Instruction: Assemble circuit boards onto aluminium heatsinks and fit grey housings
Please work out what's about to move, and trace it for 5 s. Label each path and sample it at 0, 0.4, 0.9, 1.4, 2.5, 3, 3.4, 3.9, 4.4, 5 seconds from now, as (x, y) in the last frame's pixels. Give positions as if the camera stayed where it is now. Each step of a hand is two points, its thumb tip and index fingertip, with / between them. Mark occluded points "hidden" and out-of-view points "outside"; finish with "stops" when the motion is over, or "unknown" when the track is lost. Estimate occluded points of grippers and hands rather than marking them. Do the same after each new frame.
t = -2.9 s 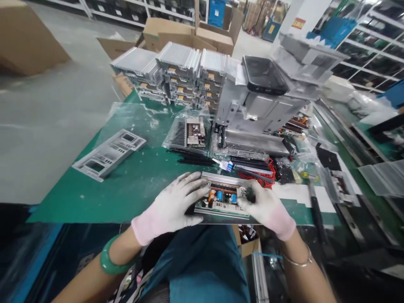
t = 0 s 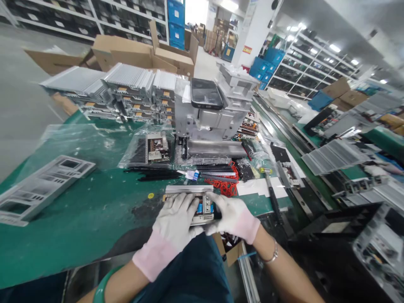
circuit board on aluminium heatsink: (191, 205) (190, 206) (187, 214) (186, 217) (188, 221) (187, 216) (185, 227) (233, 171) (242, 150) (217, 150)
black ribbed clip strip: hidden hidden hidden (227, 206) (186, 206) (186, 204) (185, 216) hidden hidden hidden
left hand: (198, 224)/(198, 201) (197, 229)/(196, 204) (195, 236)/(193, 211) (197, 237)/(195, 212) (200, 245)/(197, 214) (198, 237)/(197, 212) (196, 247)/(195, 223) (247, 193)/(240, 176) (254, 159)/(247, 151) (227, 155)/(218, 148)
right hand: (205, 227)/(208, 192) (230, 182)/(228, 179) (229, 183)/(226, 179) (240, 209)/(237, 208) (212, 204)/(213, 205) unknown

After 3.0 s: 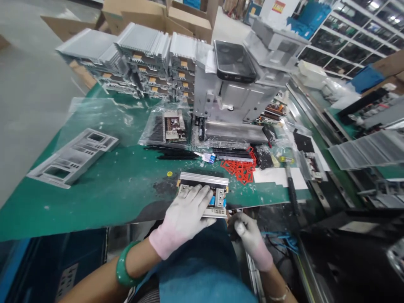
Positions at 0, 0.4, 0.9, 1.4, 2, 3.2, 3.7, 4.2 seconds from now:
circuit board on aluminium heatsink: (203, 195) (201, 205) (253, 157) (263, 135) (236, 132) (220, 137) (258, 128) (224, 195)
black ribbed clip strip: (202, 184) (201, 195) hidden hidden hidden hidden hidden (228, 183)
left hand: (213, 215)/(212, 193) (211, 223)/(210, 202) (267, 181)/(261, 163) (277, 146)/(268, 136) (247, 139)/(237, 131) unknown

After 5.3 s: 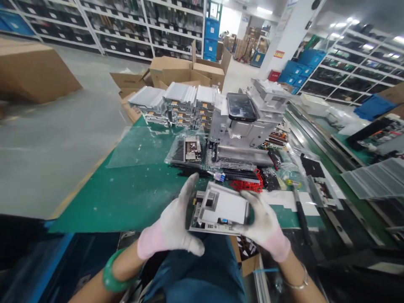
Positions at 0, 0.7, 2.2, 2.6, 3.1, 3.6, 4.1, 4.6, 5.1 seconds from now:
circuit board on aluminium heatsink: (218, 224) (214, 225) (219, 222) (224, 218) (222, 221) (219, 220) (218, 218) (231, 222) (244, 203)
grey housing cover: (222, 206) (214, 210) (220, 209) (224, 204) (222, 205) (220, 204) (219, 204) (231, 203) (237, 204)
yellow-headed mallet: (299, 208) (299, 208) (299, 208) (301, 203) (307, 247) (241, 241) (250, 240) (295, 251) (294, 246)
left hand: (209, 250)/(194, 176) (204, 230)/(204, 191) (209, 221)/(224, 204) (213, 217)/(227, 199) (208, 220)/(213, 191) (211, 221)/(213, 192) (208, 222)/(213, 192) (218, 224)/(215, 178) (246, 223)/(248, 174)
right hand: (229, 224)/(238, 193) (225, 227)/(230, 197) (228, 228)/(234, 190) (302, 214)/(308, 211) (281, 256)/(270, 244) (254, 266)/(250, 271) (247, 263)/(243, 264) (309, 278)/(300, 258) (314, 277)/(314, 274)

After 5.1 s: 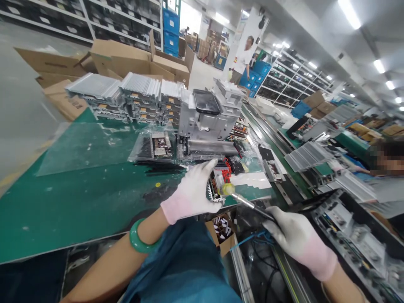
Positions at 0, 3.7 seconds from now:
circuit board on aluminium heatsink: (215, 185) (347, 237)
grey housing cover: (209, 187) (350, 235)
yellow-headed mallet: (251, 206) (263, 181)
right hand: (264, 223)/(265, 223) (320, 207)/(323, 213)

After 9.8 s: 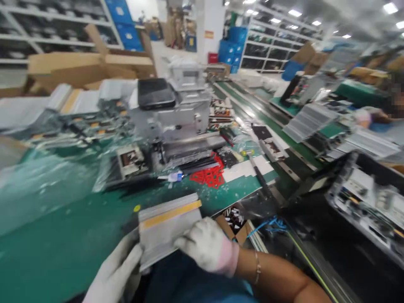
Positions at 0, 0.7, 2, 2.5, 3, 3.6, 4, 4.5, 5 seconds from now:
aluminium heatsink with yellow tape: (170, 229) (175, 222) (177, 217) (180, 218) (183, 217) (183, 218) (179, 219) stops
thin black strip: hidden (134, 198) (182, 214) (189, 236) (196, 206) (185, 208) (201, 205) (203, 199) (220, 212)
left hand: (139, 245)/(149, 225) (118, 218)/(117, 205) (161, 222)/(162, 221) (173, 244)/(176, 245) (181, 238)/(185, 236) (177, 242)/(183, 238) (154, 234)/(163, 222) (155, 228)/(160, 218) (179, 238)/(183, 235)
right hand: (182, 247)/(177, 241) (151, 202)/(150, 195) (203, 216)/(206, 192) (201, 233)/(193, 229) (207, 206)/(199, 208) (190, 207)/(189, 209) (217, 203)/(204, 206) (218, 198)/(206, 199) (236, 208)/(228, 211)

